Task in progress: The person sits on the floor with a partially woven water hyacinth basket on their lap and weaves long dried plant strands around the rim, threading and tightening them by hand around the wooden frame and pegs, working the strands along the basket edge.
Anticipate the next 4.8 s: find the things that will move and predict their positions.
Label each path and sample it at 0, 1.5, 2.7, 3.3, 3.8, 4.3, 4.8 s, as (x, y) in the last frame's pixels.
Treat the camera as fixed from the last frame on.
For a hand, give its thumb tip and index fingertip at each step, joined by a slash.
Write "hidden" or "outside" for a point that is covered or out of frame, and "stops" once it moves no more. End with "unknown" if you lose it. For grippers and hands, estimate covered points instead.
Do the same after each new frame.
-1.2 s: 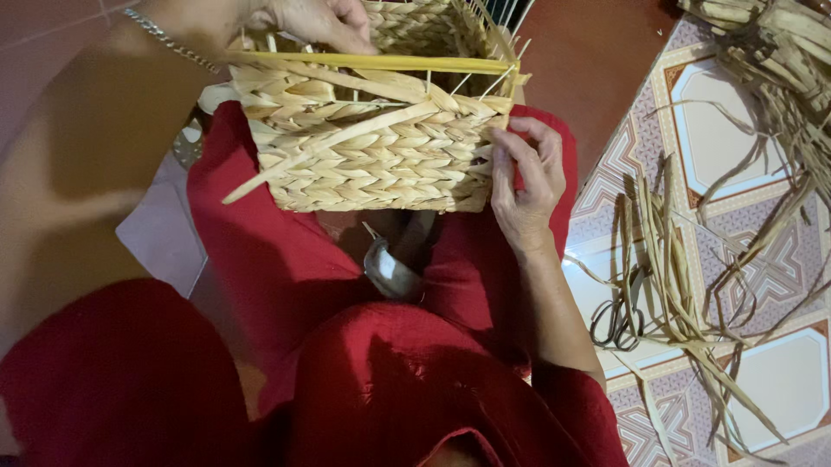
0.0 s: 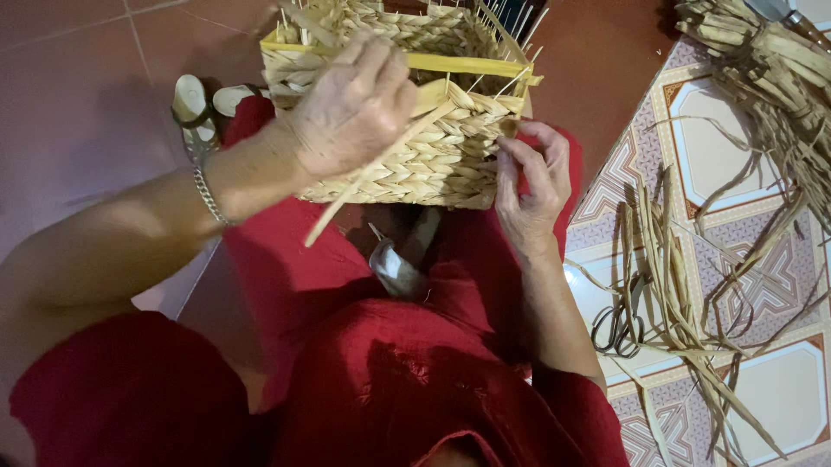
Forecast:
long dried hyacinth strand: (318, 32) (565, 191) (545, 206) (512, 223) (503, 214) stops
short dried hyacinth strand: (370, 169) (309, 101) hidden (497, 65) (522, 46) (513, 42) (508, 65)
left hand: (385, 86)/(378, 72) (400, 97)/(402, 87) (426, 73)/(436, 68) (472, 99)/(499, 64) (466, 81)/(500, 50) (463, 74)/(479, 53) (464, 71)/(463, 67)
right hand: (505, 149)/(506, 138) (539, 131)/(548, 137) (513, 157)/(517, 163) (482, 175)/(496, 175) (501, 97)/(499, 72) (484, 105)/(484, 90) (469, 95)/(447, 87)

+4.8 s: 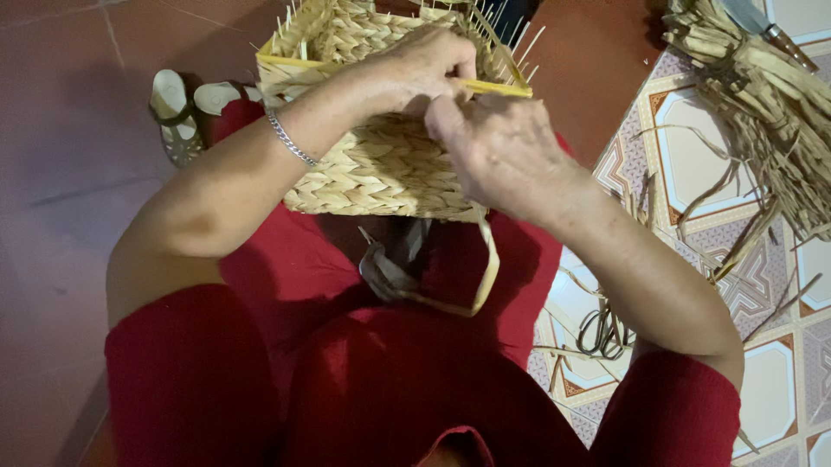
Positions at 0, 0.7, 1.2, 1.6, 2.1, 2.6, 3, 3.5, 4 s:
long dried hyacinth strand: (492, 246) (492, 246) (531, 239) (566, 215) (585, 239) (571, 244) (580, 234) (561, 234) (589, 182)
short dried hyacinth strand: (514, 108) (506, 133) (546, 186) stops
left hand: (461, 92)/(460, 87) (463, 81)/(459, 81) (455, 87)/(458, 82) (450, 92)/(456, 77) (479, 117)/(514, 116) (469, 157)/(500, 118) (491, 126)/(485, 123) (472, 114)/(468, 107) (480, 108)/(479, 97)
right hand: (470, 124)/(448, 116) (518, 135)/(538, 145) (497, 180)/(504, 171) (538, 115)/(550, 124) (545, 136)/(557, 136) (530, 139)/(548, 139) (539, 121)/(548, 122) (514, 137)/(537, 150) (583, 160)/(582, 152)

